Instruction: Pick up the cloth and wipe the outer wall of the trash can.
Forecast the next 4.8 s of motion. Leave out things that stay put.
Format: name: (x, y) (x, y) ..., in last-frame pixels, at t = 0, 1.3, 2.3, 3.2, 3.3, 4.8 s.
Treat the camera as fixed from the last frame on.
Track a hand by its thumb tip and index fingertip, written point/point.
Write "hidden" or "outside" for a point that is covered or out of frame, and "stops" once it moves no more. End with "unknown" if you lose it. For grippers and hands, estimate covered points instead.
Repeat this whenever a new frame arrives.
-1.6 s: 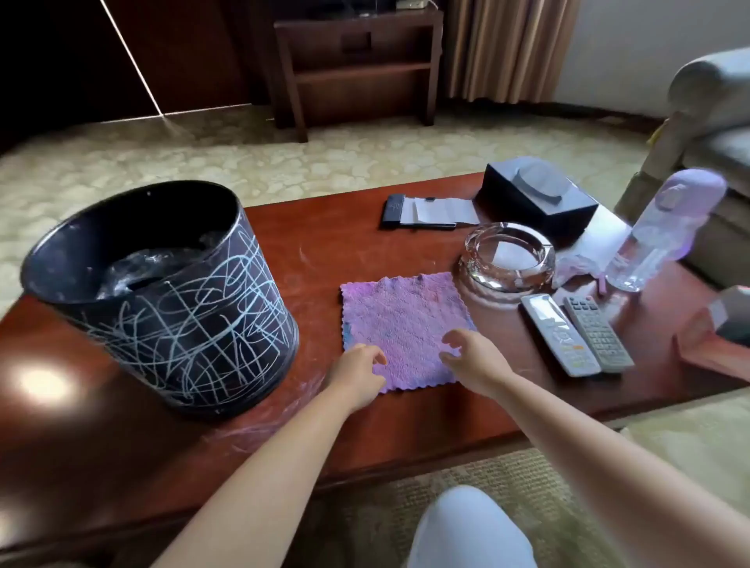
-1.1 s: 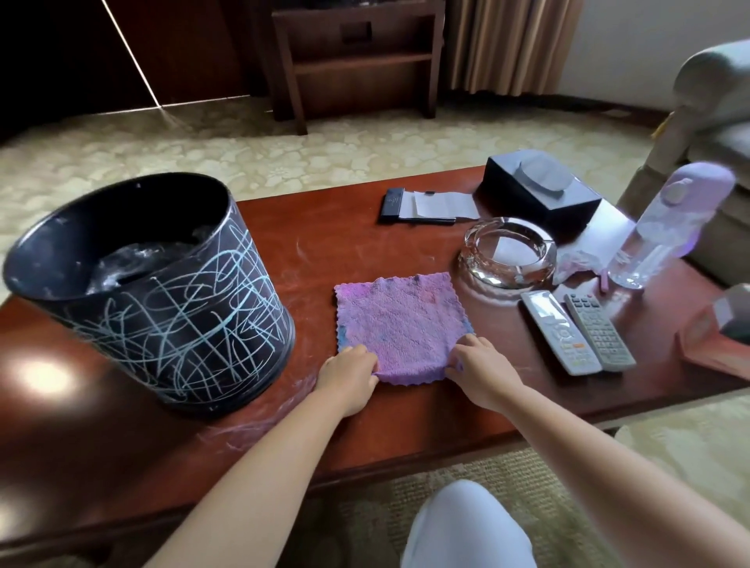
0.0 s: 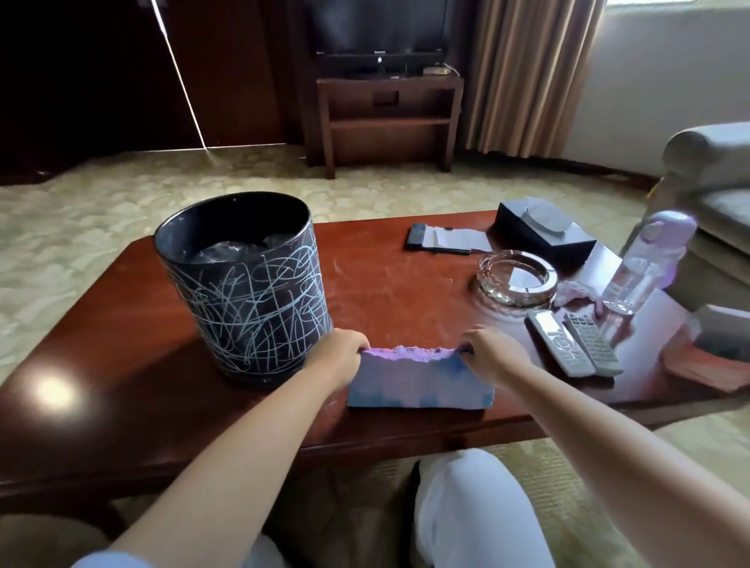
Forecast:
purple and blue cloth: (420, 377) (352, 369) (337, 348) (297, 325) (295, 330) (318, 342)
left hand: (348, 349)/(368, 350) (304, 305)/(297, 305) (243, 303)/(243, 296) (224, 258)/(242, 254) (220, 254)/(240, 251) (293, 307)/(289, 291)
right hand: (465, 346)/(463, 351) (331, 313)/(316, 319) (308, 292)/(306, 277) (283, 292)/(291, 269) (295, 280)/(294, 287) (331, 278)/(333, 290)

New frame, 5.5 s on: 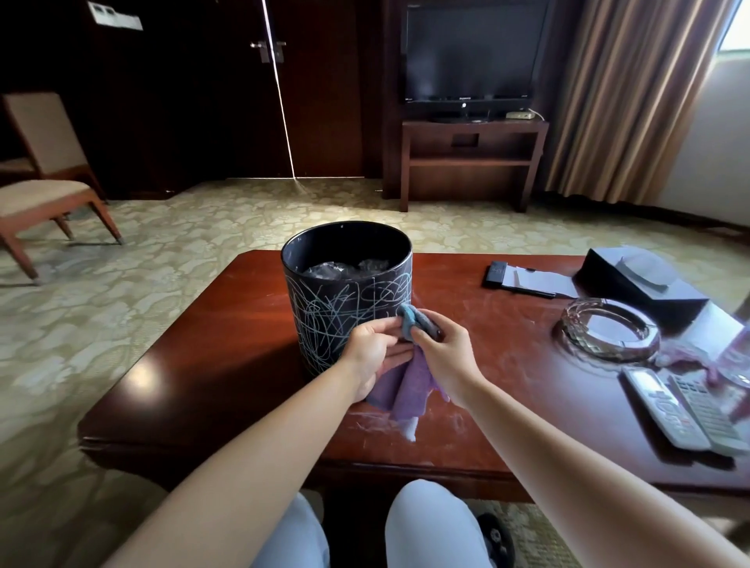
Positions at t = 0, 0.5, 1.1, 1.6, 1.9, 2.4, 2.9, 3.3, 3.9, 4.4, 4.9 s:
purple and blue cloth: (408, 375) (397, 352) (390, 339) (391, 360) (383, 339) (384, 327) (384, 359) (391, 386) (386, 387) (392, 418) (389, 425)
left hand: (391, 342)/(411, 324) (340, 256)/(360, 257) (352, 268)/(370, 276) (358, 264)/(372, 276) (361, 259)/(371, 277) (360, 255)/(371, 273) (369, 261)/(363, 294) (367, 259)/(366, 277) (362, 261)/(357, 290) stops
right hand: (412, 333)/(405, 311) (392, 306)/(387, 285) (387, 313)/(382, 298) (390, 321)/(383, 309) (380, 312)/(379, 289) (387, 307)/(380, 275) (387, 341)/(376, 306) (388, 356)/(381, 327) (393, 363)/(387, 331) (386, 391)/(381, 368) (386, 399)/(380, 382)

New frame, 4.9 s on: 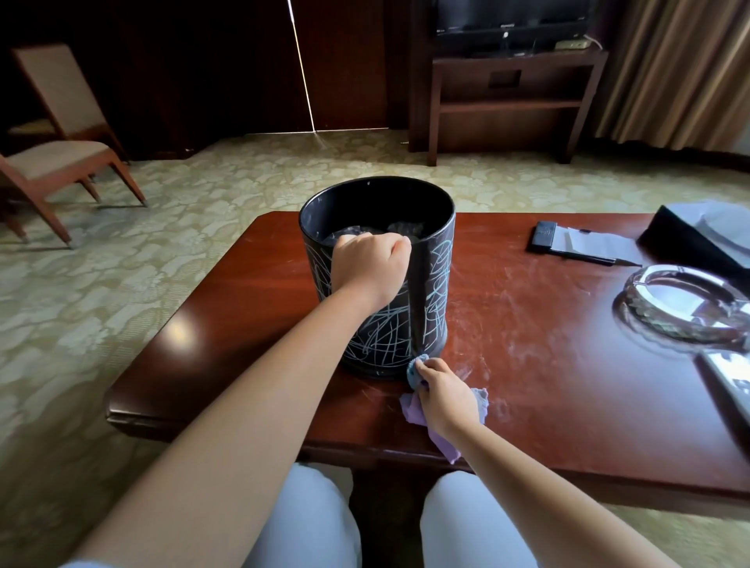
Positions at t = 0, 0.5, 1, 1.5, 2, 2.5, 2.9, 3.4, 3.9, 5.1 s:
purple and blue cloth: (423, 409) (419, 403) (417, 405) (421, 409) (437, 401) (424, 334) (416, 310) (423, 316) (428, 366) (424, 378)
left hand: (395, 229)/(391, 263) (394, 233)/(389, 265) (396, 238)/(390, 267) (408, 231)/(397, 265) (404, 223)/(381, 261) (395, 232)/(397, 260) (394, 233)/(405, 250) (395, 234)/(398, 254) (395, 232)/(395, 255) (401, 233)/(377, 266)
right hand: (419, 381)/(413, 361) (423, 373)/(417, 350) (424, 375)/(415, 349) (421, 388)/(408, 365) (455, 374)/(451, 358) (452, 307)/(446, 288) (427, 263)/(427, 247) (438, 263)/(436, 258) (428, 317)/(427, 313) (432, 360)/(430, 328)

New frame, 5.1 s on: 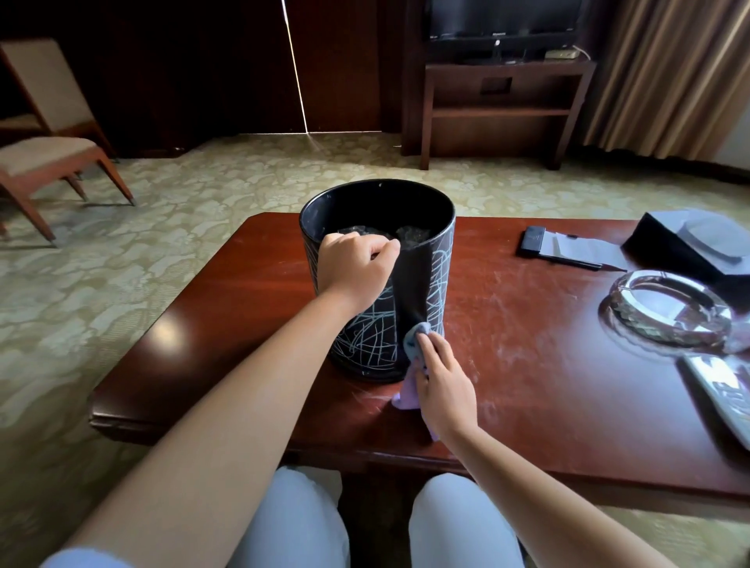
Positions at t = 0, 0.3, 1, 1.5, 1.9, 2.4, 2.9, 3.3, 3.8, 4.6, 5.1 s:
purple and blue cloth: (414, 381) (417, 403) (418, 400) (417, 400) (417, 403) (415, 408) (419, 409) (421, 426) (419, 416) (419, 421) (412, 403)
left hand: (392, 236)/(368, 269) (393, 235)/(369, 268) (393, 240)/(372, 275) (394, 239)/(371, 274) (394, 240)/(370, 273) (394, 241)/(368, 275) (395, 241)/(366, 267) (375, 237)/(354, 267) (395, 219)/(390, 255) (399, 225)/(412, 255) (401, 228)/(399, 258)
right hand: (422, 362)/(421, 331) (427, 387)/(419, 354) (425, 377)/(424, 352) (424, 379)/(420, 353) (423, 378)/(418, 355) (421, 385)/(413, 362) (426, 390)/(418, 362) (430, 404)/(415, 377) (420, 387)/(413, 364) (424, 385)/(425, 377) (422, 368)/(419, 364)

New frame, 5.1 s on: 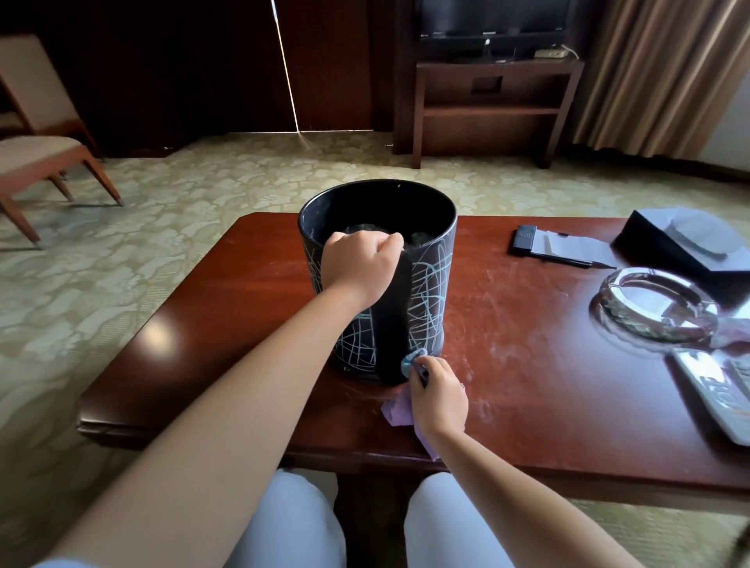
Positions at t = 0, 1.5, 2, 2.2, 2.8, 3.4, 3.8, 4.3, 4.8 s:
left hand: (394, 228)/(392, 258) (399, 234)/(372, 268) (400, 236)/(375, 269) (399, 236)/(375, 270) (400, 236)/(377, 272) (400, 236)/(380, 273) (400, 237)/(384, 274) stops
right hand: (416, 368)/(413, 364) (429, 358)/(428, 350) (418, 366)/(423, 360) (415, 357)/(421, 350) (420, 364)/(425, 359) (425, 360)/(427, 353) (425, 364)/(425, 362) (426, 364)/(424, 358) (418, 346)/(422, 341)

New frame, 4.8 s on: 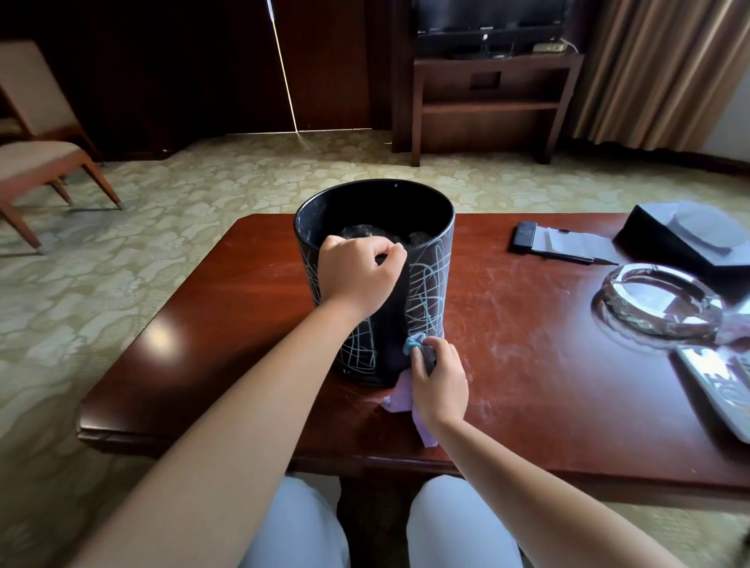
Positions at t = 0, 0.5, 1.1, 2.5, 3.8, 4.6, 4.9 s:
purple and blue cloth: (407, 391) (405, 395) (405, 388) (416, 404) (398, 419) (432, 396) (419, 402)
right hand: (417, 348)/(422, 342) (416, 350)/(422, 345) (417, 342)/(420, 337) (427, 361)/(428, 358) (399, 390)/(389, 381) (442, 361)/(439, 372) (426, 383)/(424, 388)

